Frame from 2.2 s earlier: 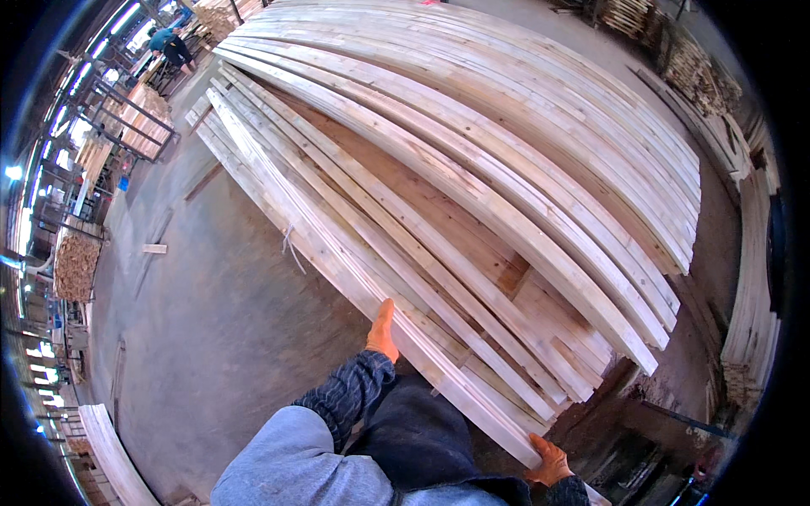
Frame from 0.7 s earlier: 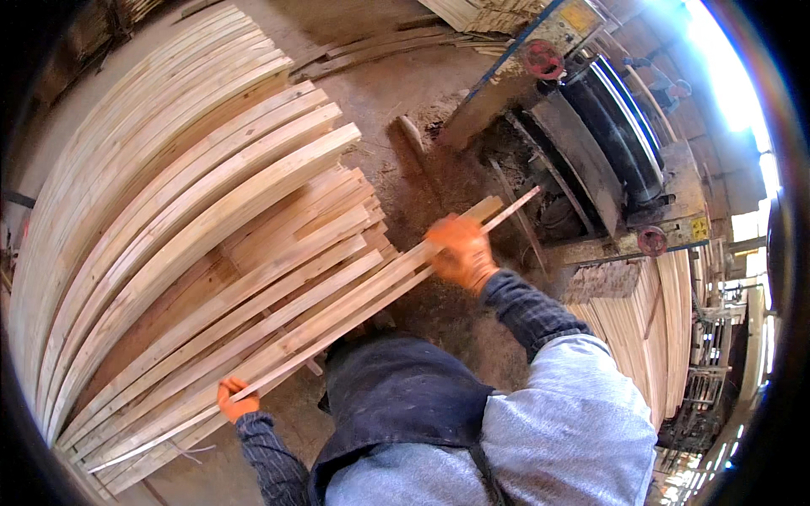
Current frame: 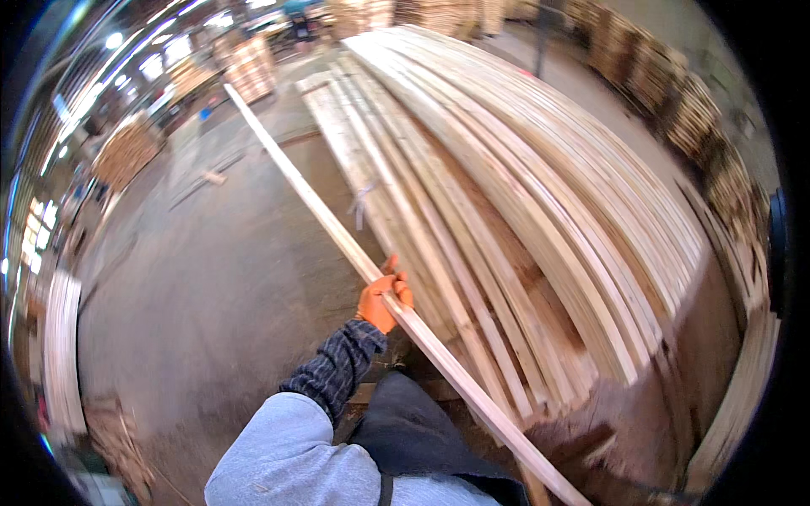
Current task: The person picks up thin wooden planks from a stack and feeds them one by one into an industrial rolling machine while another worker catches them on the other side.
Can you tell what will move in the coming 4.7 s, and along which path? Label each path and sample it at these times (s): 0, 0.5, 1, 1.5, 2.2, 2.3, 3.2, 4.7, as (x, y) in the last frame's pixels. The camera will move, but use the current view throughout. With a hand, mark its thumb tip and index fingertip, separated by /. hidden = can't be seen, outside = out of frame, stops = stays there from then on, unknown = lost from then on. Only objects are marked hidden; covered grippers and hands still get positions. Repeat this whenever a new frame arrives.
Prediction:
thin narrow wooden strip: (373, 276) (317, 309) (193, 372) (142, 391) stops
bundle of thin pale planks: (430, 281) (430, 281) (430, 281) (442, 254) (439, 239) (438, 234) (439, 216) (439, 206)
left hand: (392, 279)/(395, 259) (348, 302)/(349, 296) (241, 427)/(236, 430) (357, 377)/(354, 376) (431, 264)/(422, 276) (427, 257)/(418, 274) (459, 264)/(433, 272) (469, 311)/(455, 310)
right hand: (592, 451)/(601, 452) (600, 325)/(601, 315) (326, 360)/(315, 358) (478, 335)/(480, 321) (476, 316)/(479, 297) (472, 314)/(478, 291) (475, 308)/(481, 301) (467, 305)/(477, 306)

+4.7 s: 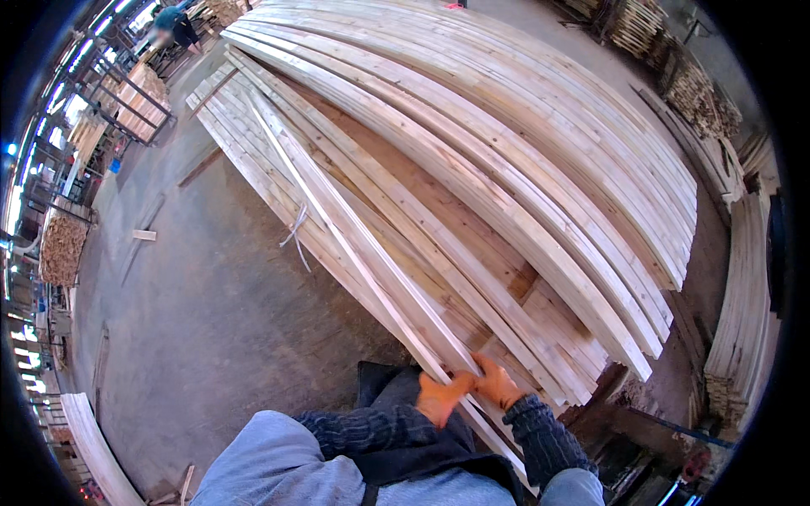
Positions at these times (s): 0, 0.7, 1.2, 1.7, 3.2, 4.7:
bundle of thin pale planks: (390, 297) (435, 325) (508, 410) (502, 420) (524, 466) (559, 479)
left hand: (462, 375)/(445, 367) (445, 403)/(460, 389) (354, 268)/(383, 251) (310, 218)/(340, 193) (436, 399)/(470, 379) (518, 451)/(537, 439)
right hand: (459, 377)/(470, 357) (459, 390)/(474, 347) (489, 414)/(500, 379) (459, 381)/(472, 351) (572, 495)/(592, 475) (533, 400)/(540, 367)

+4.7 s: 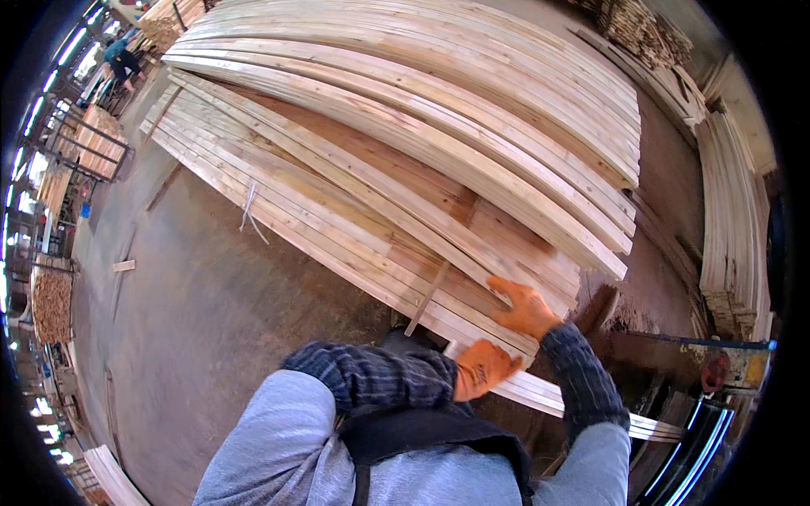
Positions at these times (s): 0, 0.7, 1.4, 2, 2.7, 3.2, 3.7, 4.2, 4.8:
bundle of thin pale planks: (551, 397) (649, 409) hidden hidden hidden hidden hidden hidden hidden
warped pale plank: (386, 202) (379, 197) (345, 208) (342, 231) (351, 234) (337, 197) stops
bundle of thin pale planks: hidden hidden hidden (385, 218) (385, 218) (381, 207) (380, 208) (366, 197) (390, 248)
left hand: (498, 375)/(516, 359) (396, 245)/(394, 233) (364, 240)/(370, 243) (384, 254)/(386, 258) (377, 247)/(374, 257) (366, 242)/(333, 232) (383, 227)/(354, 203) (386, 252)/(365, 235) (377, 193)/(381, 201)
right hand: (495, 314)/(494, 279) (474, 272)/(475, 233) (438, 296)/(444, 267) (414, 316)/(431, 286) (448, 239)/(460, 198) (436, 243)/(445, 204) (433, 242)/(442, 211) (437, 235)/(444, 207) (450, 251)/(458, 230)

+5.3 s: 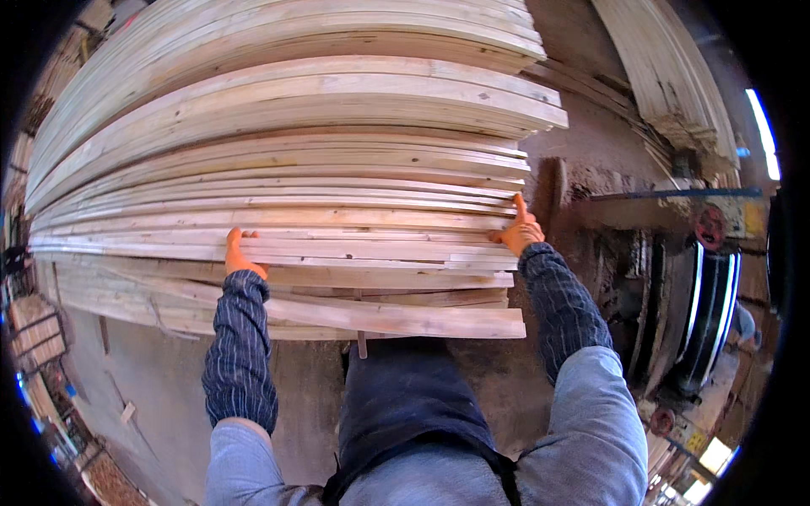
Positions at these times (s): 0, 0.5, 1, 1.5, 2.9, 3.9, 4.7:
bundle of thin pale planks: (310, 250) (281, 261) (267, 237) (237, 265) (472, 331) (455, 352) (440, 370)
left hand: (235, 228)/(240, 233) (232, 243)/(237, 234) (259, 242)/(270, 229) (372, 332)/(368, 307) (435, 357)/(453, 320) (452, 373)/(467, 329) (313, 370)/(310, 340)
right hand: (492, 240)/(519, 197) (528, 247)/(526, 223) (452, 261)/(442, 242) (257, 309)/(228, 265) (571, 349)/(571, 311) (515, 358)/(498, 331) (546, 309)/(541, 284)

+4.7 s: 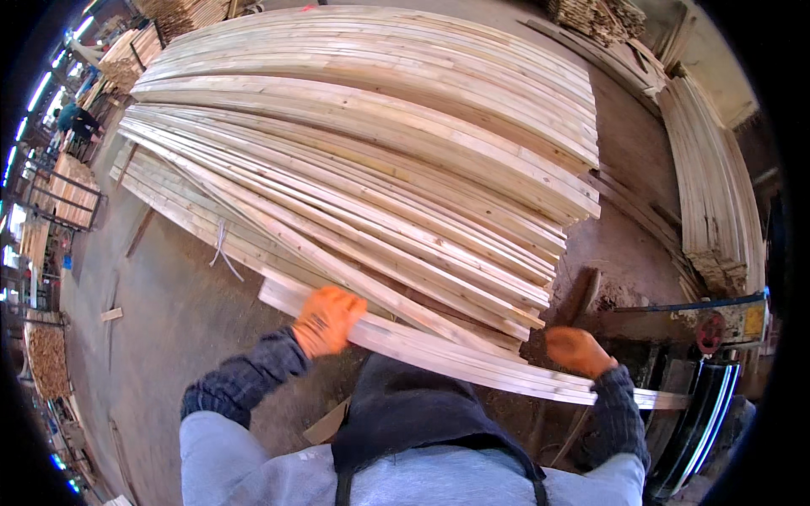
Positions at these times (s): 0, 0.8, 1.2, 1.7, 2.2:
bundle of thin pale planks: (456, 362) (577, 370) (621, 359) stops
bunch of thin pale planks on edge: (386, 205) (386, 205) (375, 206) (397, 224) (372, 214)
left hand: (348, 332)/(360, 305) (454, 374)/(473, 351) (401, 290)/(404, 264) (382, 218)/(391, 181) (383, 219)/(391, 188)
right hand: (547, 354)/(549, 336) (413, 231)/(425, 193) (412, 232)/(422, 194) (413, 224)/(419, 193) (407, 219)/(406, 199)

